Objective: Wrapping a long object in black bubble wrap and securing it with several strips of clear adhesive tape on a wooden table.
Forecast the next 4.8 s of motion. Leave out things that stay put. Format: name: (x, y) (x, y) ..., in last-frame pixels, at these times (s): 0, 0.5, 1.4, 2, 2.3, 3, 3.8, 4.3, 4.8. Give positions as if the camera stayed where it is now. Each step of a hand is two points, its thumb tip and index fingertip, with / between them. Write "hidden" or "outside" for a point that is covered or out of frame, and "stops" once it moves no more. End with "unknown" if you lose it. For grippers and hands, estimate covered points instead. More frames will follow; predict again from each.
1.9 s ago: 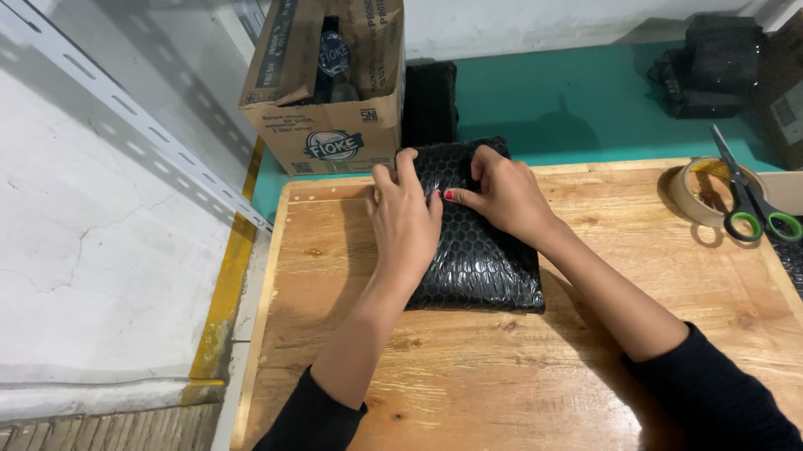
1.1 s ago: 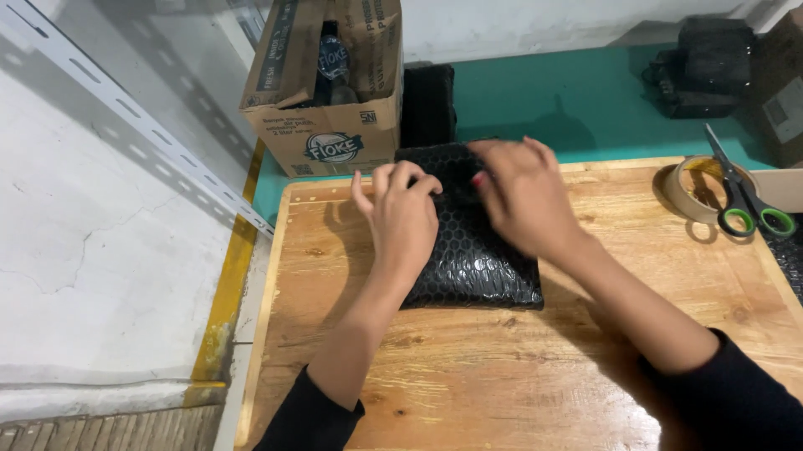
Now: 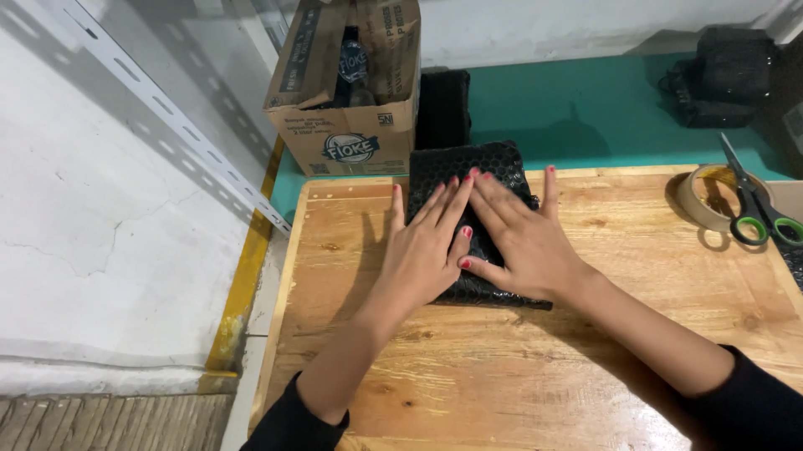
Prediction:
black bubble-wrapped package: (473, 228) (473, 227) (503, 249) (500, 269) (502, 287) (522, 286) (529, 290) (551, 294) (554, 300)
left hand: (467, 232)/(470, 179) (485, 240)/(452, 175) (436, 218)/(388, 222) (426, 205)/(393, 199) (463, 231)/(422, 192) (455, 301)/(458, 247) (440, 303)/(418, 287) (538, 347)/(520, 307) (542, 314)/(524, 311)
right hand: (454, 262)/(467, 189) (457, 264)/(479, 182) (523, 222)/(543, 183) (529, 268)/(552, 210) (534, 299)/(543, 254) (590, 320)/(592, 259) (621, 309)/(599, 272) (608, 313)/(604, 282) (558, 338)/(575, 319)

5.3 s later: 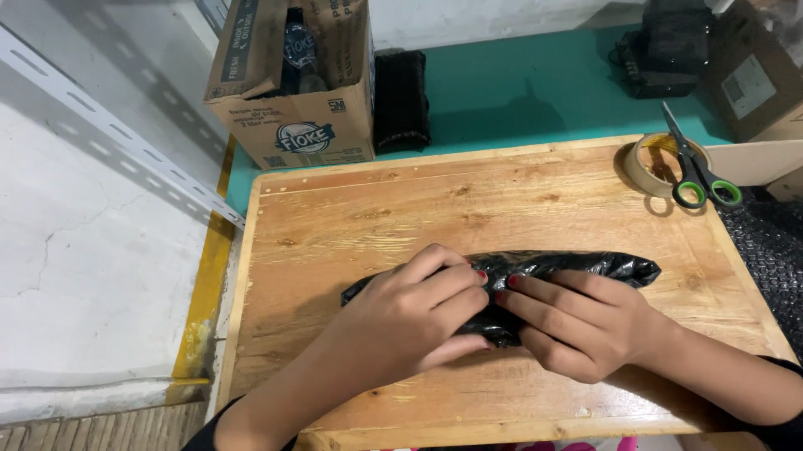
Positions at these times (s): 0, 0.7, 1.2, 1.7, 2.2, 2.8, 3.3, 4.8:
left hand: (489, 343)/(473, 305) (496, 318)/(474, 317) (493, 292)/(481, 291) (404, 334)/(386, 302) (405, 305)/(388, 311) (509, 320)/(487, 298) (501, 302)/(491, 291) (498, 301)/(491, 274)
right hand: (529, 336)/(533, 335) (508, 321)/(524, 303) (503, 299)/(523, 287) (506, 286)/(520, 273) (507, 298)/(517, 284) (511, 312)/(520, 302) (513, 295)/(520, 288) (588, 335)/(580, 284)

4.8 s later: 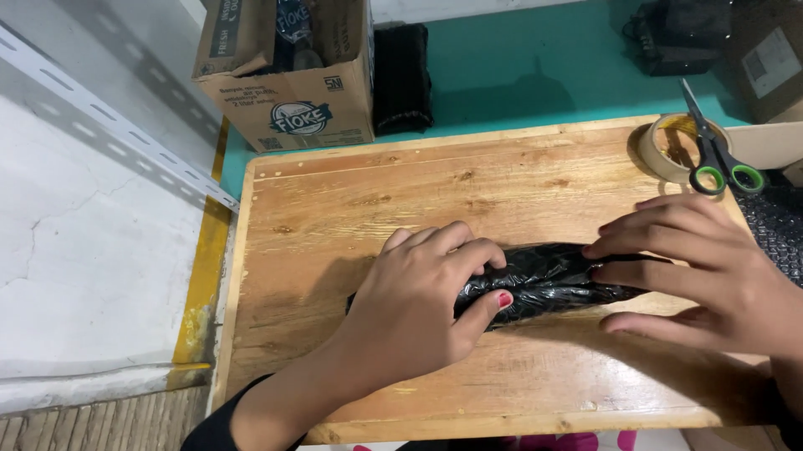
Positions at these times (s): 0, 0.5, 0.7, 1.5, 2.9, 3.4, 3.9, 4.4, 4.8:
left hand: (507, 297)/(499, 267) (506, 295)/(498, 268) (504, 295)/(500, 267) (478, 258)/(490, 237) (502, 339)/(510, 294) (505, 341)/(516, 294) (481, 280)/(526, 277) (484, 306)/(520, 275) (482, 295)/(521, 283)
right hand: (601, 332)/(594, 279) (614, 298)/(621, 276) (616, 299)/(628, 279) (551, 312)/(517, 284) (503, 118)/(467, 89) outside outside outside outside

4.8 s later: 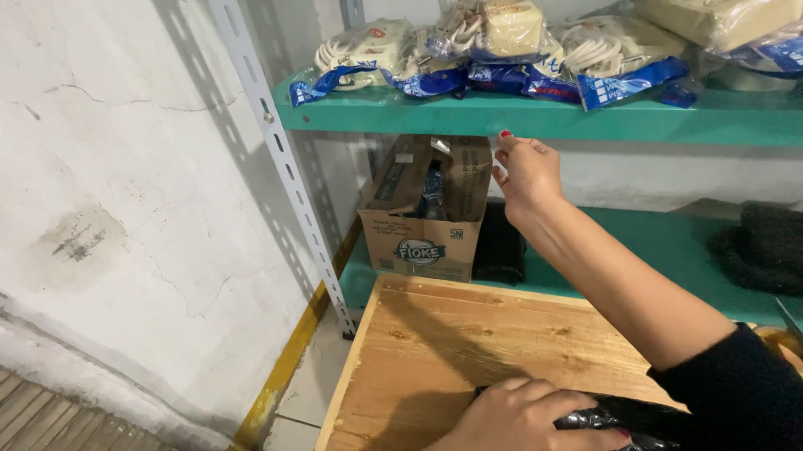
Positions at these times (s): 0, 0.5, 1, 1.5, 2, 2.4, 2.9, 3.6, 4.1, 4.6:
black bubble-wrapped package: (624, 422) (638, 444) (626, 439) (607, 446) (601, 436) (601, 438) (598, 437) (599, 436) (599, 440) (621, 437)
strip of clear tape: (497, 135) (544, 206) (640, 442) (626, 441) (622, 441) (625, 442) (627, 447) (630, 445) (627, 446) (616, 439)
left hand: (585, 437)/(626, 432) outside/(631, 446) outside/(617, 439) (590, 443)/(610, 434) (589, 437)/(613, 433) (601, 450)/(608, 431) outside/(606, 430) outside/(610, 427) outside/(605, 430) (621, 446)/(600, 428)
right hand: (501, 138)/(514, 143) (551, 205)/(586, 218) outside/(665, 425) outside/(646, 437) outside/(641, 446) outside/(637, 450) outside outside/(632, 447) outside/(631, 445) outside/(633, 443)

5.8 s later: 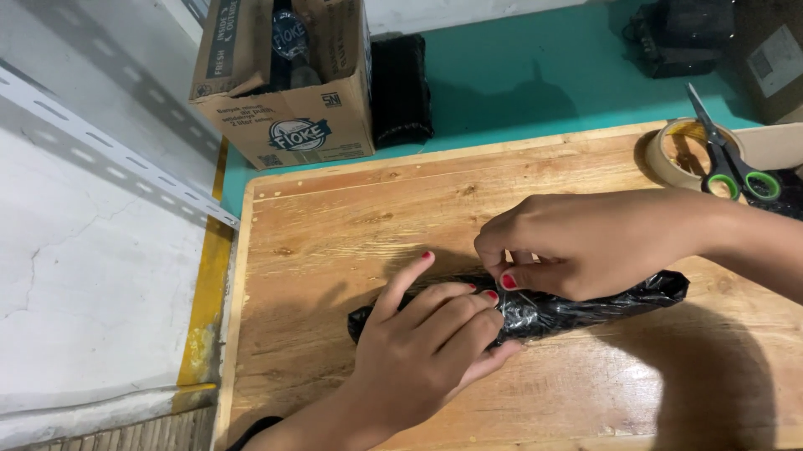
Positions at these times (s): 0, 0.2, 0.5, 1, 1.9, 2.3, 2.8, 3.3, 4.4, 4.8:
black bubble-wrapped package: (521, 313) (521, 311) (520, 311) (519, 312) (510, 314) (512, 318) (517, 306) (514, 292) (489, 270) (507, 285)
strip of clear tape: (507, 303) (506, 302) (501, 300) (512, 316) (507, 317) (508, 320) (513, 314) hidden hidden hidden
left hand: (520, 330)/(489, 323) (522, 329)/(490, 326) (522, 336)/(490, 330) (521, 340)/(498, 313) (508, 342)/(494, 291) (512, 331)/(499, 297) (547, 363)/(506, 283) (515, 333)/(523, 254) (461, 249)/(418, 248) (430, 322)/(435, 314)
right hand: (511, 279)/(517, 290) (508, 281)/(507, 289) (501, 287)/(513, 291) (499, 293)/(473, 268) (511, 339)/(504, 274) (516, 345)/(512, 281) (544, 329)/(543, 243) (641, 315)/(579, 175) (562, 222)/(504, 237) (514, 263)/(509, 216)

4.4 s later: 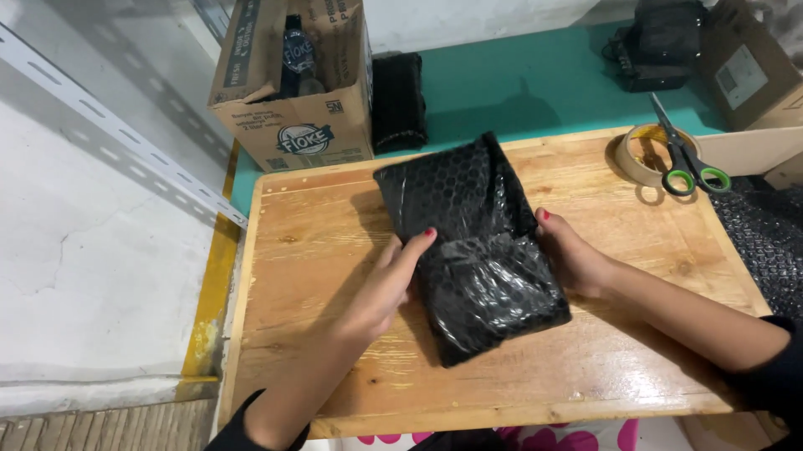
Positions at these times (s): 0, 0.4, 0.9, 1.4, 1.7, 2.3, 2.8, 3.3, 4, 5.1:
black bubble-wrapped package: (473, 248) (488, 261) (481, 235) (480, 236) (478, 229) (483, 228) (499, 219) (501, 227) (503, 231) (505, 240)
left hand: (444, 220)/(410, 230) (418, 286)/(425, 289) (391, 279)/(379, 228) (395, 256)/(397, 246) (393, 258)/(396, 256) (469, 276)/(459, 236) (487, 266)/(480, 249) (484, 256)/(453, 255) (503, 251)/(470, 245) (500, 258)/(489, 211)
right hand: (535, 204)/(489, 225) (492, 237)/(491, 202) (533, 237)/(447, 194) (485, 278)/(483, 228) (483, 266)/(492, 242) (491, 261)/(488, 244) (495, 266)/(498, 249) (502, 267)/(509, 236) (509, 250)/(529, 238) (508, 250)/(496, 219)

